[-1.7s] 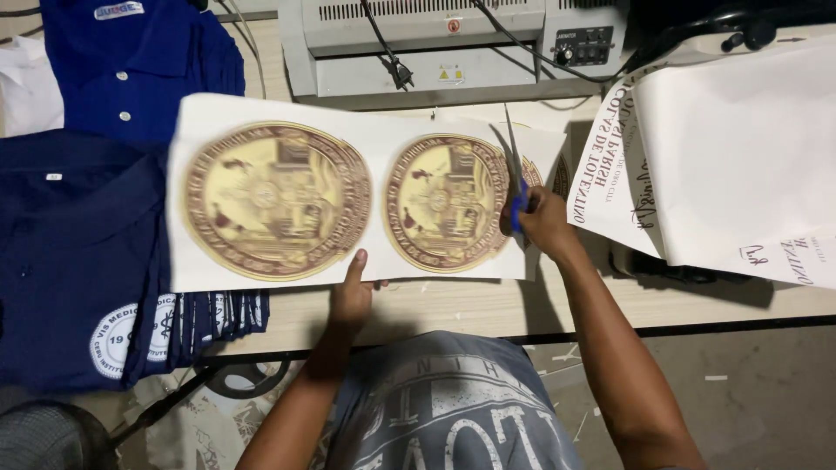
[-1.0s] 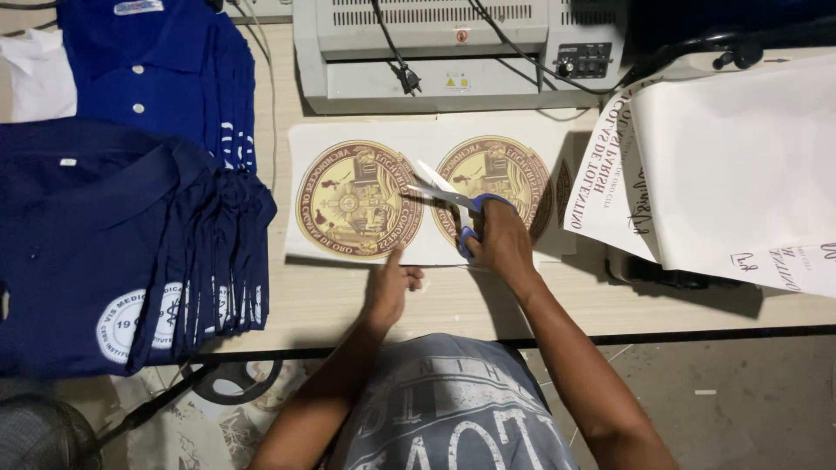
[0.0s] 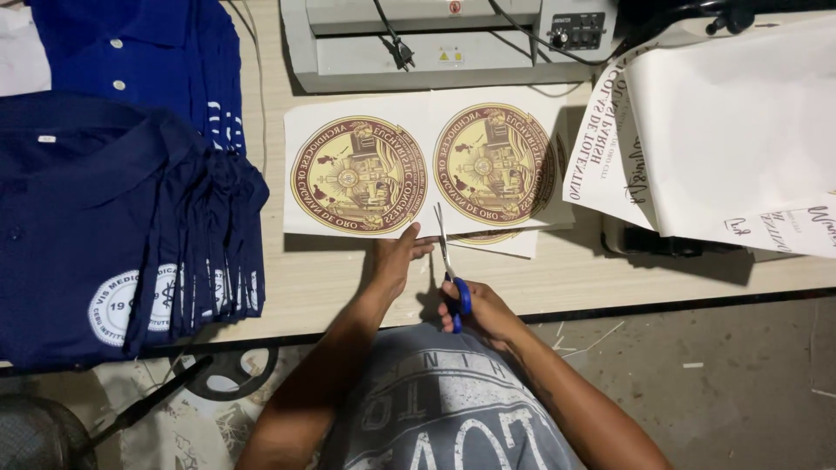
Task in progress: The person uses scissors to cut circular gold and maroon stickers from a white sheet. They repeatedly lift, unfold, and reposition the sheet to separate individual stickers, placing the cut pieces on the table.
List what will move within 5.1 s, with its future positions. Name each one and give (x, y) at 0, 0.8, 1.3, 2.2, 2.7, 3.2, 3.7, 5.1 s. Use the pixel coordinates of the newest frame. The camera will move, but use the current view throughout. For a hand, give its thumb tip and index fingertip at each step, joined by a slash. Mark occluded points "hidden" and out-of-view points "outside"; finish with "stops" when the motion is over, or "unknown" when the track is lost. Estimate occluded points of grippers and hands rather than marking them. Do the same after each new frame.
blue-handled scissors: (449, 268) (443, 256) (441, 255) (443, 238) (443, 213) (446, 191) (445, 185) (547, 166)
short white sheet with gold seal print: (426, 170) (426, 172) (424, 178) (426, 187) (424, 189) (424, 189) (416, 187) (482, 185)
left hand: (417, 225)/(414, 214) (415, 234)/(417, 236) (415, 239)/(417, 244) (416, 248)/(417, 253) (416, 248)/(420, 251) (418, 250)/(420, 254) (416, 250)/(418, 249) (425, 227)/(412, 199)
right hand: (447, 285)/(445, 298) (440, 272)/(441, 287) (437, 271)/(441, 286) (438, 251)/(439, 264) (437, 227)/(432, 239) (439, 205)/(432, 217) (435, 198)/(428, 210) (537, 196)/(550, 190)

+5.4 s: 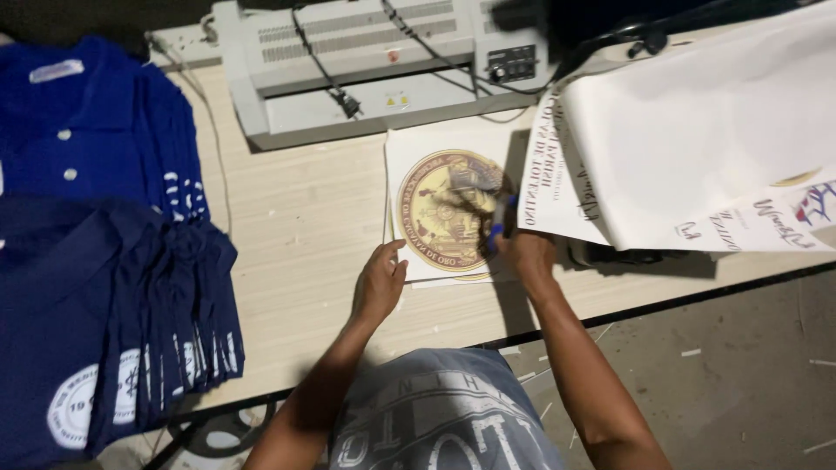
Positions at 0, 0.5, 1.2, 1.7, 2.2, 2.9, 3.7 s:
blue-handled scissors: (496, 209) (509, 235) outside outside outside (715, 158) (650, 170)
short white sheet with gold seal print: (453, 206) (470, 202) stops
long white strip of gold seal prints: (705, 137) (705, 137) (705, 137) (678, 131) (668, 142) (670, 101) (407, 120)
left hand: (406, 262)/(400, 240) (448, 204)/(448, 182) (635, 246)/(647, 211) (621, 245)/(630, 213) (606, 248)/(614, 218) (686, 226)/(686, 212) (348, 212)/(325, 159)
right hand: (496, 237)/(522, 221) (496, 263)/(515, 249) outside (830, 139)/outside outside (739, 200)/(765, 169) (621, 194)/(656, 176)

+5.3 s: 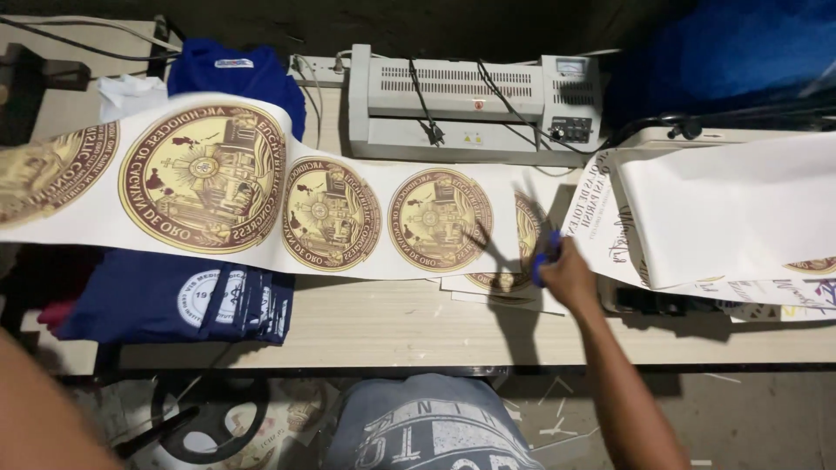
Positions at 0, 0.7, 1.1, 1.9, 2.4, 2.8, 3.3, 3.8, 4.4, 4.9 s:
blue-handled scissors: (542, 235) (464, 308) (422, 336) (399, 311) (400, 315) (401, 294) (398, 296) (397, 280) (396, 277) (402, 266)
long white strip of gold seal prints: (268, 196) (259, 209) (257, 208) (267, 202) (271, 205) (276, 214) stops
left hand: (11, 223)/(44, 192) (344, 277)/(345, 274) (356, 262)/(355, 255) (376, 265)/(373, 255) (378, 270)/(377, 266) (381, 281)/(379, 276) (378, 282)/(375, 278) (378, 284)/(376, 281) (377, 286)/(376, 282) (382, 290)/(381, 287)
right hand: (529, 260)/(552, 250) (465, 323)/(465, 329) (428, 352)/(433, 361) (396, 320)/(393, 335) (396, 326)/(397, 337) (400, 303)/(394, 317) (394, 307)/(395, 319) (395, 287)/(391, 302) (391, 286)/(392, 300) (394, 275)/(391, 285)

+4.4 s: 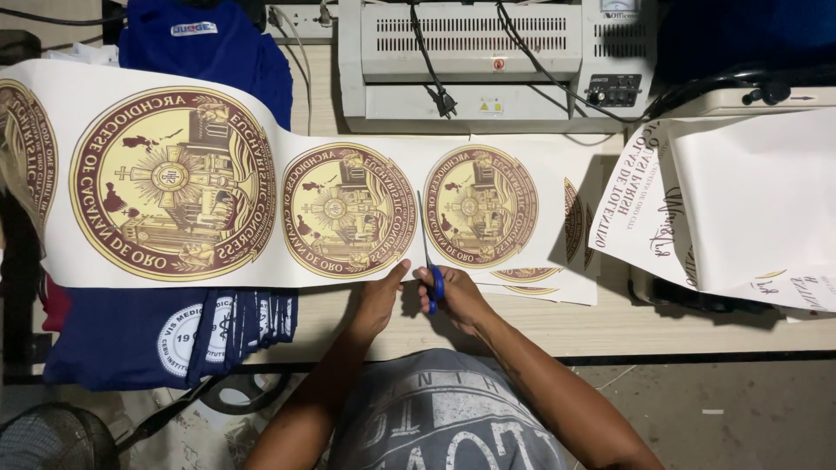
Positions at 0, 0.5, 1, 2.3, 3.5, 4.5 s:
blue-handled scissors: (427, 258) (432, 244) (435, 219) (456, 210) (489, 230) (473, 328)
long white strip of gold seal prints: (281, 193) (286, 195) (287, 195) (225, 190) (344, 154) (336, 184)
single gold seal cutout: hidden hidden (504, 216) (653, 365) stops
left hand: (405, 264)/(402, 257) (410, 269)/(407, 263) (414, 272)/(412, 266) (414, 272)/(415, 267) (420, 236)/(426, 237) (430, 251)/(430, 245)
right hand: (422, 270)/(424, 284) (425, 256)/(421, 265) (429, 232)/(423, 243) (439, 233)/(446, 231) (487, 266)/(505, 240) (478, 339)/(469, 354)

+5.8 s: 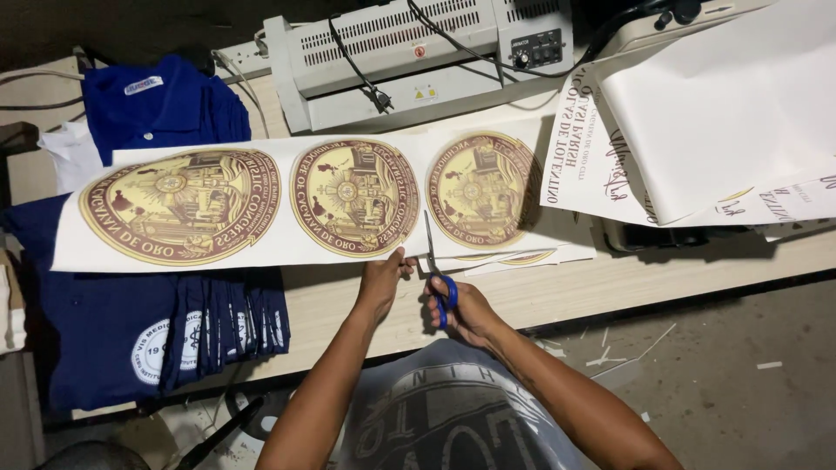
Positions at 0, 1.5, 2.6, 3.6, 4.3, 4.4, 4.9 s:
blue-handled scissors: (434, 268) (436, 245) (439, 210) (435, 200) (515, 175) (505, 180) (482, 193)
long white strip of gold seal prints: (307, 200) (310, 207) (312, 206) (259, 210) (407, 205) (413, 206) (387, 214)
left hand: (402, 249)/(406, 246) (406, 254)/(410, 255) (409, 260)/(411, 259) (406, 263)/(408, 263) (370, 255)/(382, 256) (381, 254)/(393, 255) (358, 268)/(371, 267)
right hand: (437, 280)/(428, 293) (432, 253)/(430, 267) (437, 218)/(430, 231) (423, 216)/(421, 222) (511, 211)/(536, 185) (498, 218)/(529, 186) (481, 233)/(508, 197)

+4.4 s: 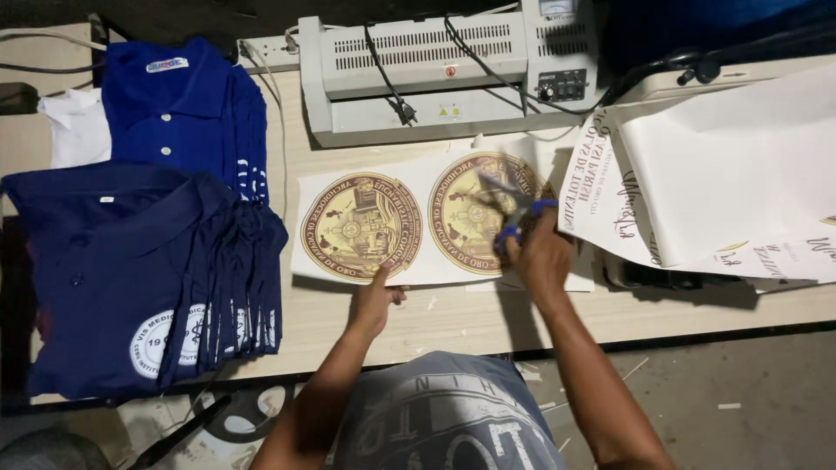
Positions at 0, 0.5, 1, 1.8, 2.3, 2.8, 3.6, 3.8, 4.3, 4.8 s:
blue-handled scissors: (519, 205) (500, 216) (495, 208) (464, 224) (522, 179) (463, 224) (479, 312) (470, 320) (457, 298) (460, 297)
long white strip of gold seal prints: (425, 219) (401, 226) (431, 195) (398, 220) (456, 183) (450, 204) (444, 198) stops
left hand: (385, 264)/(396, 266) (364, 277)/(375, 276) (402, 247)/(412, 250) (363, 262)/(376, 270) (439, 220)/(449, 221) (422, 251)/(424, 246) (397, 243)/(409, 244) (393, 244)/(405, 245) (396, 250)/(409, 251) (394, 251)/(411, 256)
right hand: (509, 240)/(542, 213) (495, 255)/(526, 222) (483, 252)/(515, 218) (463, 264)/(482, 236) (512, 217)/(535, 197) (475, 254)/(488, 231) (486, 327)/(480, 343) (481, 332)/(471, 347) (461, 309)/(452, 322) (464, 308)/(453, 321)

